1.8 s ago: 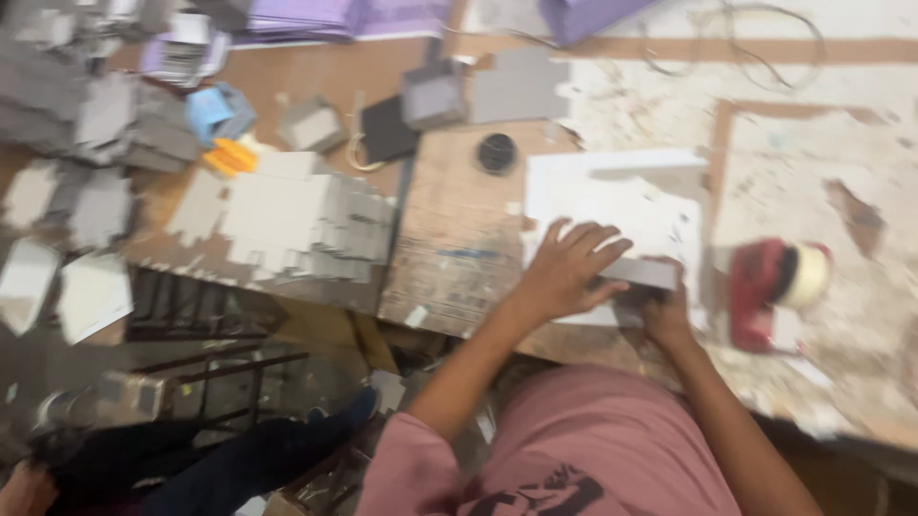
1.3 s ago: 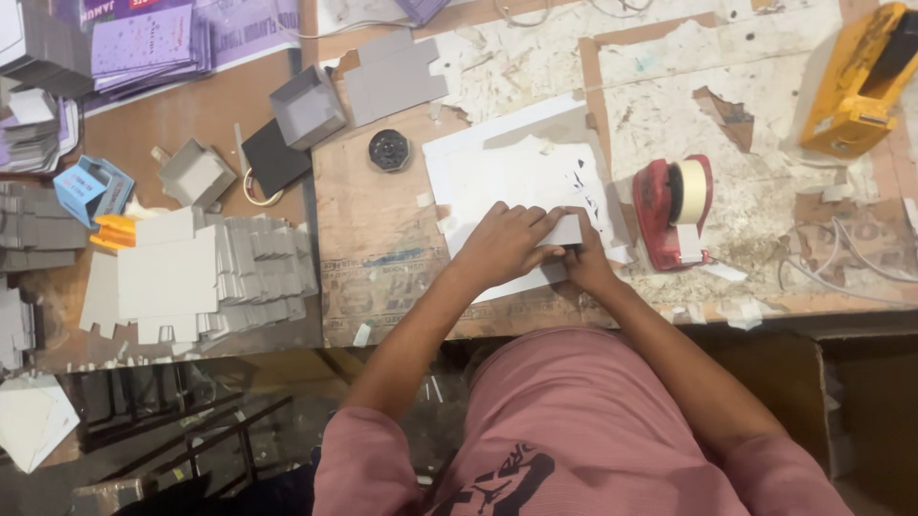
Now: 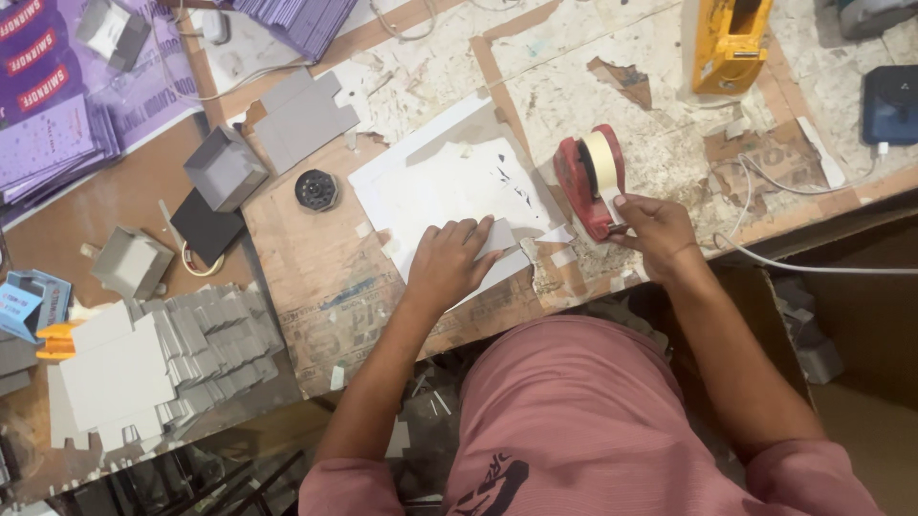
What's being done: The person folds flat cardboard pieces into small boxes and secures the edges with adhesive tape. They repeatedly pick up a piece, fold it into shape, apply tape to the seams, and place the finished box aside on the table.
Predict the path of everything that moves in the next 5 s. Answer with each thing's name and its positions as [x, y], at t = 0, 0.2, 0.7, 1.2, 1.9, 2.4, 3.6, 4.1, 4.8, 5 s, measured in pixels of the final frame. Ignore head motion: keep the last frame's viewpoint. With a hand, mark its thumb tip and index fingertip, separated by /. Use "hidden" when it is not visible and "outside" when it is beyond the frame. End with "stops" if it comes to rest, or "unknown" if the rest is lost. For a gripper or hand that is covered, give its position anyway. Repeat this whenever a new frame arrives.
grey cardboard box blank: [485, 247] [487, 244] [487, 244] [485, 244] [484, 250] [486, 250] [498, 265] [502, 251] [504, 271] [507, 292]
small piece of masking tape: hidden hidden hidden [612, 205] [558, 223] [516, 238] [515, 234] [519, 226] [525, 249] [525, 252]
left hand: [497, 255]/[488, 217] [498, 254]/[489, 215] [496, 253]/[484, 215] [496, 253]/[486, 215] [495, 255]/[484, 217] [496, 262]/[484, 225] [499, 268]/[489, 230] [497, 267]/[485, 228] [495, 254]/[470, 221] [490, 242]/[446, 214]
right hand: [619, 204]/[609, 213] [622, 227]/[621, 246] [621, 171]/[608, 201] [618, 208]/[611, 223] [655, 256]/[663, 249] [521, 237]/[527, 241] [506, 237]/[510, 233] [525, 218]/[514, 224] [527, 260]/[531, 256] [514, 310]/[515, 286]

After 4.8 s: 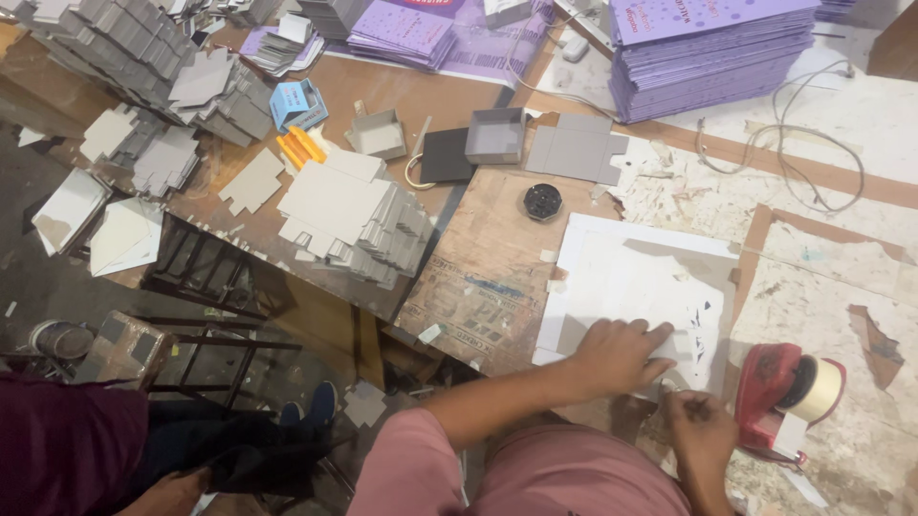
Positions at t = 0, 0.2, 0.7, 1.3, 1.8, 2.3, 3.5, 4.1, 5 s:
grey cardboard box blank: [645, 384] [639, 402] [642, 386] [652, 387] [653, 380] [637, 360] [600, 337] [614, 327] [639, 338]
left hand: [669, 367]/[668, 326] [675, 356]/[654, 303] [671, 386]/[691, 343] [641, 405]/[682, 382] [659, 397]/[691, 361] [618, 337]/[627, 287] [598, 358]/[614, 346] [616, 348]/[631, 334] [623, 344]/[652, 331]
right hand: [664, 394]/[668, 394] [625, 419]/[642, 403] [661, 403]/[660, 397] [665, 401]/[670, 383] [664, 396]/[666, 390] [629, 395]/[644, 377] [681, 354]/[681, 347] [663, 380]/[654, 364] [823, 440]/[823, 442]

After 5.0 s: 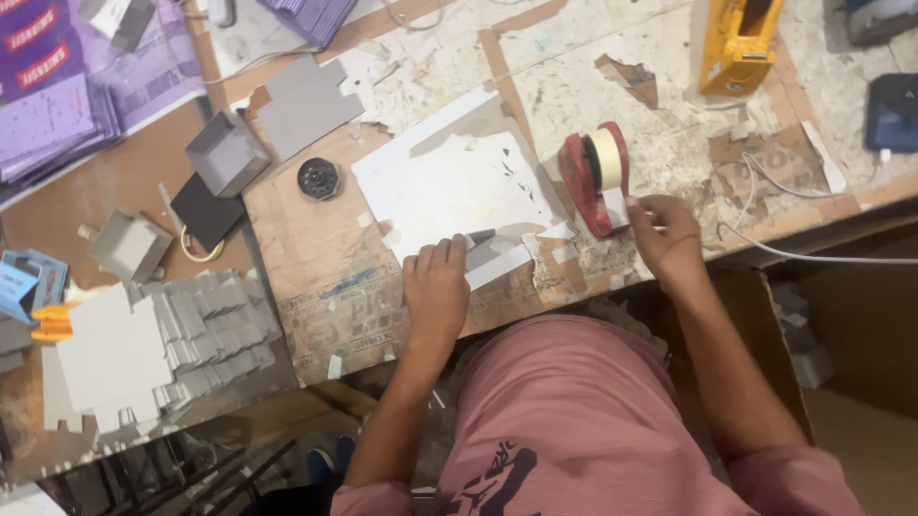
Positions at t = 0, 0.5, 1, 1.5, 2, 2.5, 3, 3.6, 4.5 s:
grey cardboard box blank: [456, 252] [460, 246] [460, 243] [462, 244] [462, 256] [470, 247] [465, 238] [484, 240] [488, 245]
small piece of masking tape: hidden [620, 204] [621, 233] [622, 270] [501, 186] [500, 177] [495, 198] [490, 213] [493, 224]
left hand: [450, 267]/[458, 238] [448, 262]/[457, 235] [448, 257]/[454, 232] [449, 259]/[455, 230] [422, 239]/[429, 224] [427, 237]/[434, 214] [448, 230]/[459, 202] [485, 258]/[484, 220] [490, 261]/[486, 224]
right hand: [629, 202]/[633, 202] [628, 209]/[631, 213] [625, 243]/[654, 245] [612, 276]/[614, 264] [501, 227]/[498, 194] [502, 200]/[499, 189] [500, 232]/[498, 220] [497, 256]/[491, 217] [498, 263]/[497, 230]

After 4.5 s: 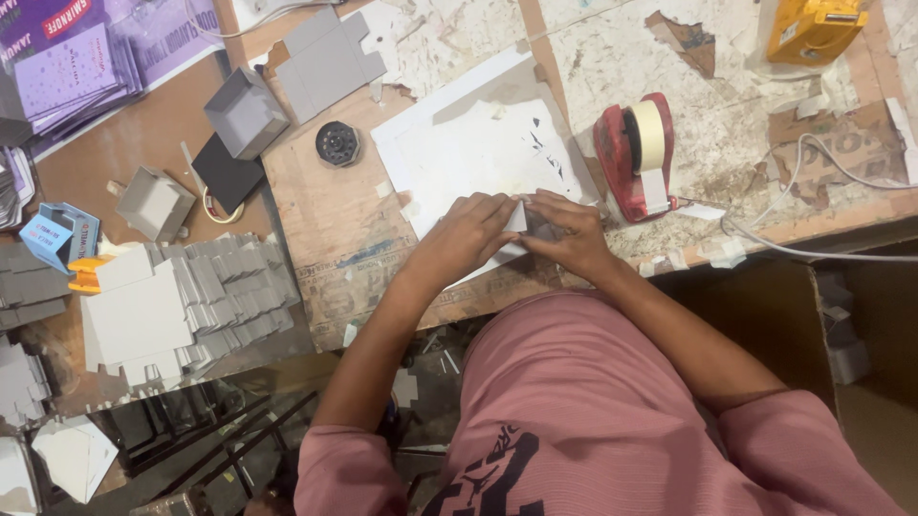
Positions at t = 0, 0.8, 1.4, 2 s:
small piece of masking tape: [522, 198] [522, 205] [521, 220] [507, 229]
right hand: [525, 240]/[526, 205] [532, 241]/[528, 214] [524, 220]/[531, 168] [512, 231]/[516, 202]

